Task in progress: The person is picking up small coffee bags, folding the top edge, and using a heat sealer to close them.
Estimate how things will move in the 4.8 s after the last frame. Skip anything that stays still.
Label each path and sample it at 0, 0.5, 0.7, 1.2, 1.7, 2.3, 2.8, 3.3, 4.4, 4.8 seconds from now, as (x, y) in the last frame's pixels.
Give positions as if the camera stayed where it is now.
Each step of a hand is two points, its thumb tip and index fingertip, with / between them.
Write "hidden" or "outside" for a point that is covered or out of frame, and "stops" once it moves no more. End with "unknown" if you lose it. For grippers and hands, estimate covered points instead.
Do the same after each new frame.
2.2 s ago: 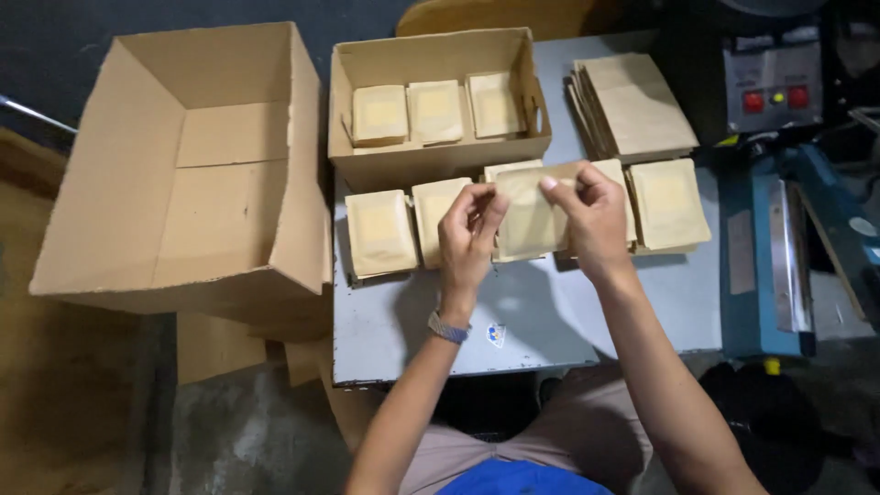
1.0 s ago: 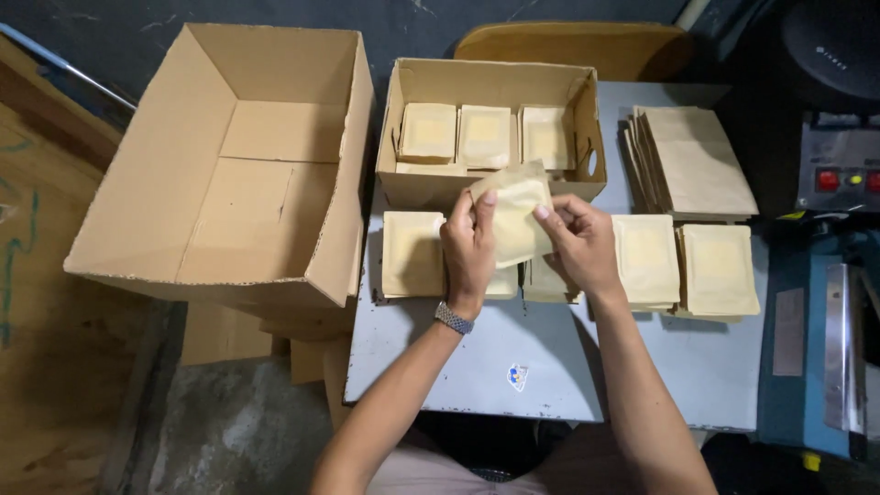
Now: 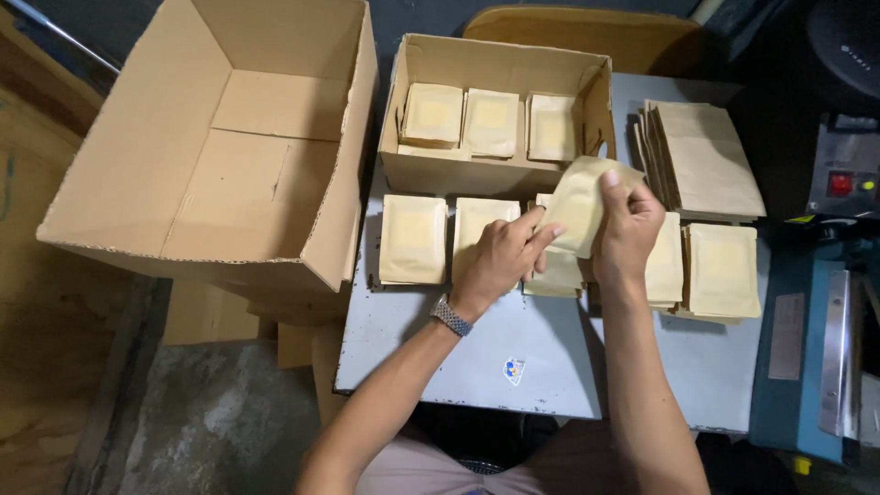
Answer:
small kraft coffee bag: (583, 206) (550, 164) (549, 160) (556, 232) (550, 226) (539, 208) (530, 208) (394, 250) (371, 248) (371, 248)
left hand: (560, 226)/(551, 239) (510, 185)/(521, 206) (519, 189)/(523, 204) (534, 199)/(544, 184) (528, 198)/(525, 159) (522, 199)/(517, 195) (395, 230)/(393, 209) (377, 263)/(372, 231) (398, 278)/(366, 238) (423, 227)/(401, 190)
right hand: (605, 174)/(601, 187) (540, 213)/(555, 189) (551, 202)/(553, 190) (587, 205)/(564, 182) (559, 198)/(569, 180) (552, 205)/(564, 184) (555, 196)/(551, 180) (423, 238)/(416, 214) (454, 198)/(459, 195) (513, 116)/(514, 108)

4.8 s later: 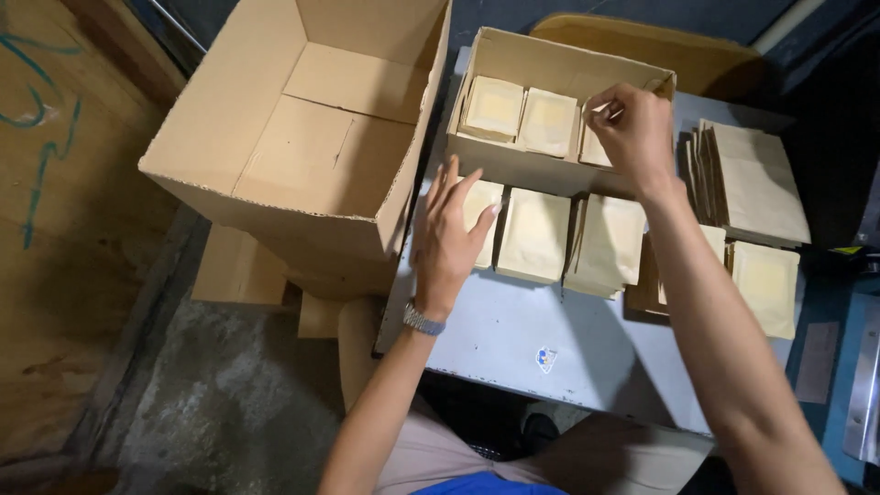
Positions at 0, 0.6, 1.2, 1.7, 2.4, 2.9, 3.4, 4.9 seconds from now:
small kraft coffee bag: (594, 143) (594, 143) (607, 128) (644, 84) (551, 212) (552, 230) (555, 232) (568, 158)
left hand: (495, 206)/(479, 169) (531, 177)/(510, 141) (526, 185)/(510, 142) (521, 173)/(510, 148) (544, 192)/(528, 193) (548, 199)/(542, 202) (551, 197)/(548, 206) (548, 198)/(537, 187)
right hand: (587, 115)/(589, 107) (596, 129)/(621, 117) (606, 125)/(627, 119) (650, 76)/(665, 72) (563, 186)/(569, 189) (569, 191)/(572, 200) (571, 196)/(575, 204) (580, 189)/(574, 213)

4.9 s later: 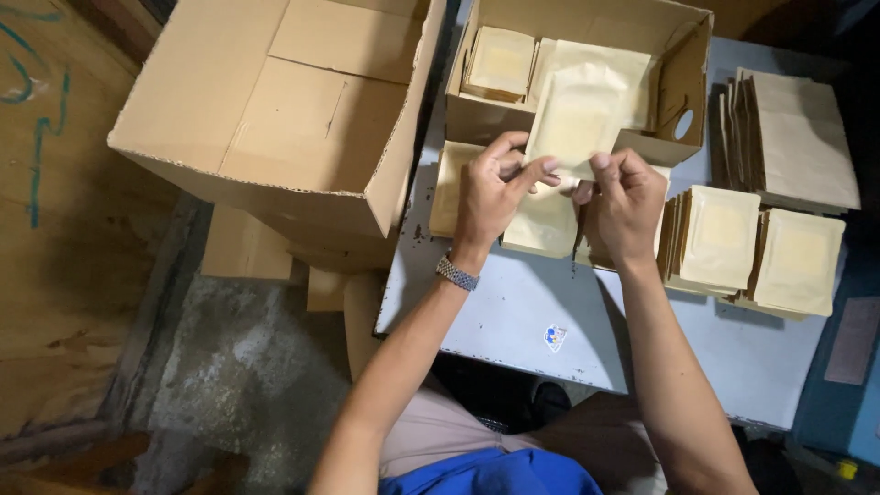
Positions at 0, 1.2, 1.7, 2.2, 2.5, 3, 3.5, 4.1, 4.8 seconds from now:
small kraft coffee bag: (580, 117) (650, 236) (717, 252) (790, 261) (865, 289) outside outside outside outside
left hand: (556, 165)/(544, 151) (632, 233)/(615, 238) (694, 246)/(667, 246) (783, 251)/(744, 266) (828, 274)/(790, 291) outside outside outside outside
right hand: (594, 153)/(587, 181) (723, 221)/(688, 244) (766, 256)/(742, 279) (827, 302)/(792, 333) outside outside outside outside outside

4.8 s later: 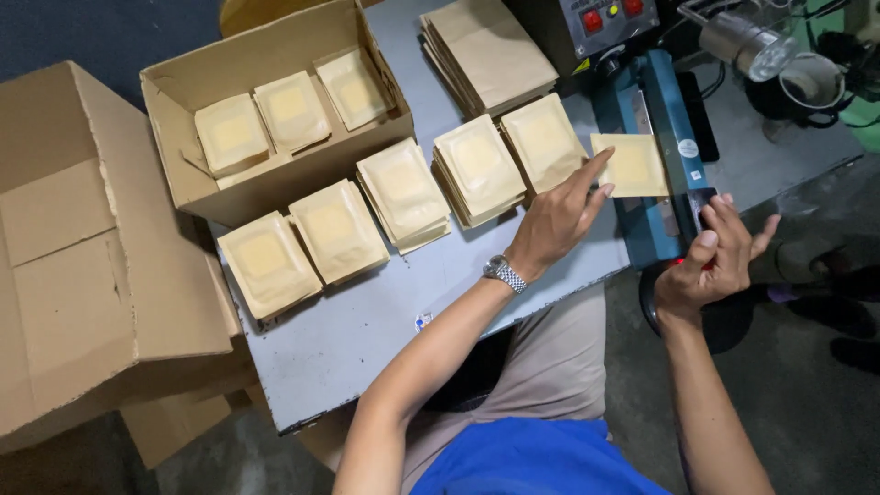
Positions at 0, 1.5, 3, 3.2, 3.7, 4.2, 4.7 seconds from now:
teal heat sealer lever arm: (682, 143) (677, 139) (708, 121) (710, 119) (690, 130) stops
left hand: (609, 191)/(606, 147) (599, 208)/(601, 168) (597, 176)/(587, 173) (604, 164)/(595, 158) (611, 149)/(607, 137) (618, 159)/(589, 125) (640, 191)/(611, 139)
right hand: (714, 232)/(701, 209) (709, 229)/(700, 205) (758, 182)/(735, 173) (755, 185)/(732, 176) (719, 215)/(707, 196) (718, 223)/(703, 203) (713, 227)/(703, 204)

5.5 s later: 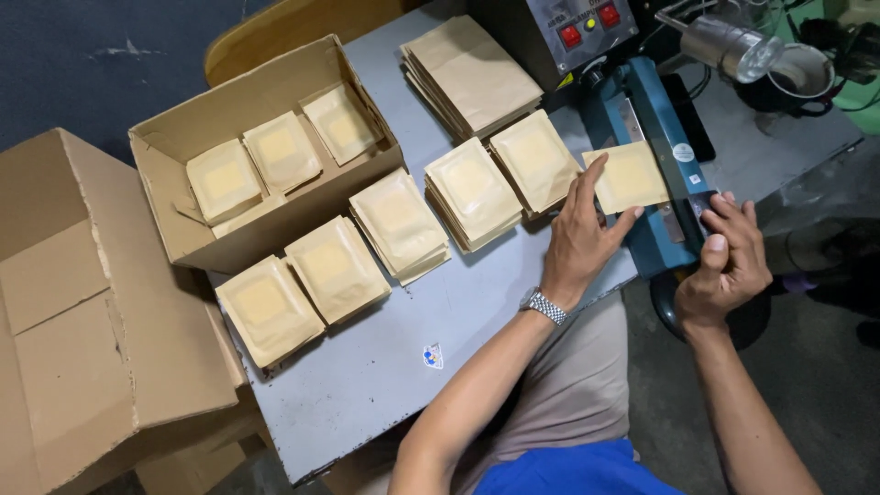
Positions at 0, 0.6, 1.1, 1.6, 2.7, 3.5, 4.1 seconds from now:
small kraft coffee bag: (626, 176) (625, 178) (635, 182) (638, 191) (630, 191) (631, 194) (578, 228)
teal heat sealer lever arm: (675, 150) (674, 151) (680, 157) (683, 166) (677, 165) (681, 169) (666, 141)
left hand: (636, 209)/(603, 158) (636, 211)/(601, 160) (634, 204)/(602, 155) (623, 205)/(592, 156) (615, 204)/(595, 166) (616, 211)/(598, 175) (555, 275)/(532, 254)
right hand: (720, 237)/(704, 214) (715, 238)/(706, 213) (753, 252)/(710, 219) (774, 273)/(713, 226) (754, 267)/(710, 227) (757, 269)/(715, 229) (768, 286)/(765, 268)

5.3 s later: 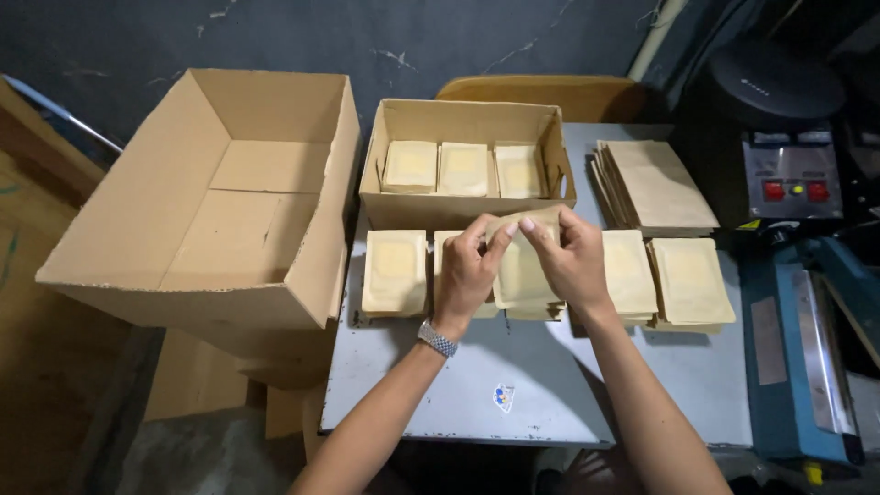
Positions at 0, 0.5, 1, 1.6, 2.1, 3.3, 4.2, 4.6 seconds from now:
small kraft coffee bag: (527, 258) (514, 268) (511, 275) (499, 286) (517, 285) (521, 261) (539, 278) (645, 354)
left hand: (512, 225)/(509, 242) (496, 232)/(502, 249) (506, 240)/(504, 255) (502, 238)/(505, 240) (513, 246)/(506, 266) (502, 240)/(488, 264) (508, 251)/(501, 262) (501, 242)/(498, 251)
right hand: (537, 221)/(541, 232) (542, 221)/(532, 246) (533, 229)/(527, 247) (521, 255)/(515, 239) (518, 266)/(530, 264) (541, 228)/(540, 238) (554, 302)/(563, 286) (661, 376)/(669, 363)

